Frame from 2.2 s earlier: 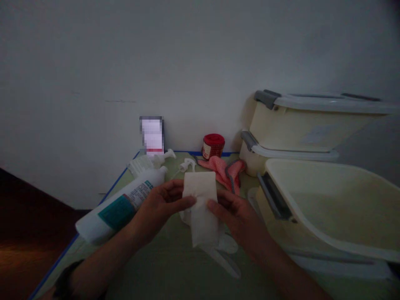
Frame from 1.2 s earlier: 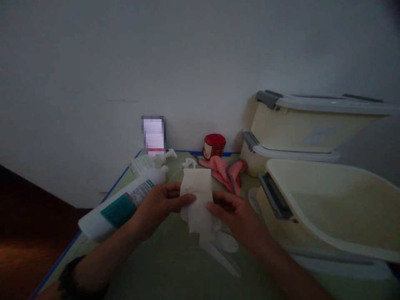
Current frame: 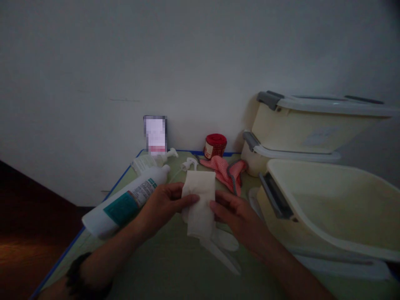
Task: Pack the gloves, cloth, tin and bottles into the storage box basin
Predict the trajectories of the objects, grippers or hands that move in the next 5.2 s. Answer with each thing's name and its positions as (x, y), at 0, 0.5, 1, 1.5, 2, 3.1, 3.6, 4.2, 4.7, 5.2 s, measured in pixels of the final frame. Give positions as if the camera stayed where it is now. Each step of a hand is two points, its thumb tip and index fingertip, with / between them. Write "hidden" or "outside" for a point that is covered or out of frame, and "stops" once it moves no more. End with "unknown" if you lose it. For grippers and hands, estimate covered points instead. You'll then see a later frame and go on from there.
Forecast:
white latex glove: (200, 203) (202, 207) (201, 209) (202, 206) (201, 218) (205, 206) (200, 210) (200, 212) (200, 202) (201, 204)
left hand: (200, 197)/(201, 192) (200, 198)/(201, 191) (202, 207)/(201, 197) (201, 202)/(201, 193) (197, 212)/(202, 208) (198, 200)/(203, 193) (193, 201)/(201, 195) (200, 207)/(202, 197) (196, 191)/(200, 187) (199, 193)/(202, 185)
right hand: (208, 204)/(198, 196) (210, 209)/(206, 191) (207, 211)/(202, 193) (206, 211)/(204, 203) (211, 208)/(202, 205) (213, 202)/(206, 195) (213, 207)/(207, 208) (206, 207)/(204, 197) (208, 201)/(203, 196) (206, 202)/(199, 197)

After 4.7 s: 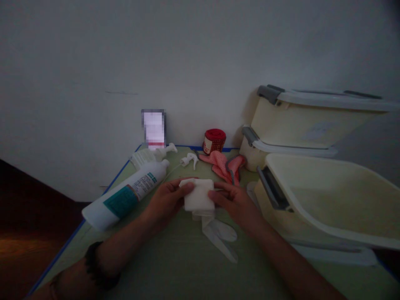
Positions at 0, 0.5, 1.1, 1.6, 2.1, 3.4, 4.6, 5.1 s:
white latex glove: (199, 195) (200, 197) (202, 196) (205, 198) (216, 193) (288, 198) (274, 197) (276, 199)
left hand: (196, 184)/(199, 181) (198, 186)/(201, 179) (197, 184)/(199, 184) (200, 189)/(196, 184) (212, 183)/(205, 169) (292, 172)/(283, 161) (299, 178)/(286, 166) (295, 176)/(282, 166)
right hand: (207, 194)/(202, 189) (205, 195)/(198, 190) (208, 193)/(201, 188) (210, 191)/(203, 186) (223, 187)/(212, 171) (289, 197)/(274, 188) (285, 210)/(285, 205) (286, 198)/(282, 193)

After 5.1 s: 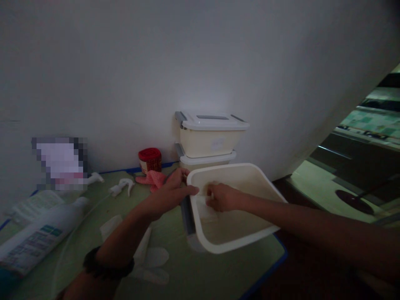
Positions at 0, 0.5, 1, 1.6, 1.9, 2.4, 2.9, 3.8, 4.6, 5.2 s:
white latex glove: (141, 254) (141, 254) (141, 254) (141, 254) (134, 260) (118, 261) (109, 260) (121, 233) (99, 248) (110, 288)
left hand: (198, 188)/(194, 180) (200, 187)/(195, 180) (198, 184)/(191, 179) (123, 238)/(128, 234) (126, 259)/(133, 249) (102, 237)/(102, 244) (101, 228)/(100, 222) (109, 248)/(105, 214) (73, 251)/(92, 223) (101, 251)/(116, 230)
right hand: (210, 202)/(209, 197) (208, 200)/(212, 201) (212, 211)/(211, 203) (146, 206)/(151, 214) (129, 239)/(131, 249) (123, 257)/(127, 257) (134, 241)/(126, 252) (135, 241)/(138, 211) (128, 264)/(123, 256) (121, 258)/(124, 255)

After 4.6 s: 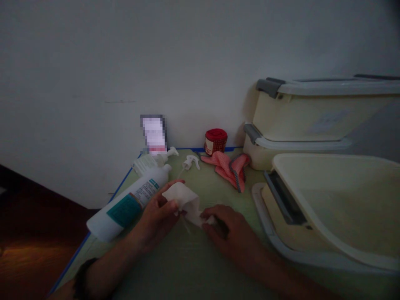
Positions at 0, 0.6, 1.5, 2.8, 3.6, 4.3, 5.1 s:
white latex glove: (188, 206) (199, 244) (224, 232) (202, 238) (202, 230) (202, 237) (209, 211)
left hand: (178, 202)/(182, 183) (193, 209)/(198, 196) (183, 189)/(186, 186) (196, 214)/(199, 194) (194, 205)/(189, 199) (195, 207)/(199, 202) (197, 151)/(198, 152)
right hand: (208, 229)/(204, 220) (205, 222)/(204, 220) (219, 195)/(206, 208) (211, 213)/(203, 217) (218, 211)/(210, 194) (212, 234)/(203, 220) (217, 208)/(211, 188)

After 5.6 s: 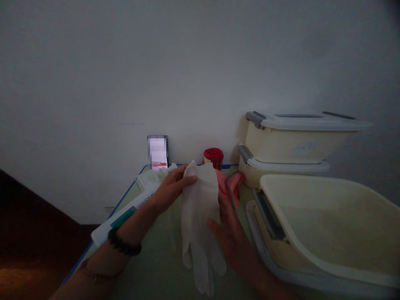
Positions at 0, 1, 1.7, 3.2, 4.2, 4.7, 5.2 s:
white latex glove: (201, 221) (189, 189) (172, 185) (190, 187) (202, 193) (202, 191) (195, 184)
left hand: (198, 179)/(200, 173) (191, 144)/(193, 139) (178, 140)/(176, 144) (178, 148)/(177, 148) (174, 166)/(170, 170) (186, 164)/(177, 168) (183, 158)/(184, 161)
right hand: (211, 220)/(215, 195) (222, 134)/(219, 132) (179, 154)/(182, 158) (210, 171)/(221, 183) (216, 128)/(234, 159) (210, 136)/(220, 161) (209, 143)/(209, 151)

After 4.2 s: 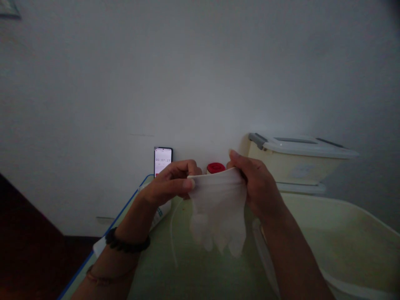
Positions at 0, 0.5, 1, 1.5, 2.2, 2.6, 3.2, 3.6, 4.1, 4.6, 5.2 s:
white latex glove: (217, 210) (215, 207) (209, 200) (213, 203) (202, 206) stops
left hand: (194, 184)/(187, 186) (201, 181)/(191, 184) (198, 175)/(198, 177) (199, 182)/(194, 184) (197, 185)/(194, 180) (196, 180)/(194, 177) (199, 181)/(195, 178) (199, 181)/(195, 179) (199, 175)/(204, 173) (202, 179)/(202, 179) (202, 179)/(203, 179)
right hand: (230, 152)/(244, 180) (223, 157)/(231, 179) (223, 164)/(222, 171) (223, 173)/(226, 184) (221, 186)/(220, 195) (218, 187)/(222, 194) (219, 189)/(215, 187) (220, 186)/(214, 175) (223, 178)/(215, 181) (215, 184)/(213, 186) (219, 182)/(214, 184)

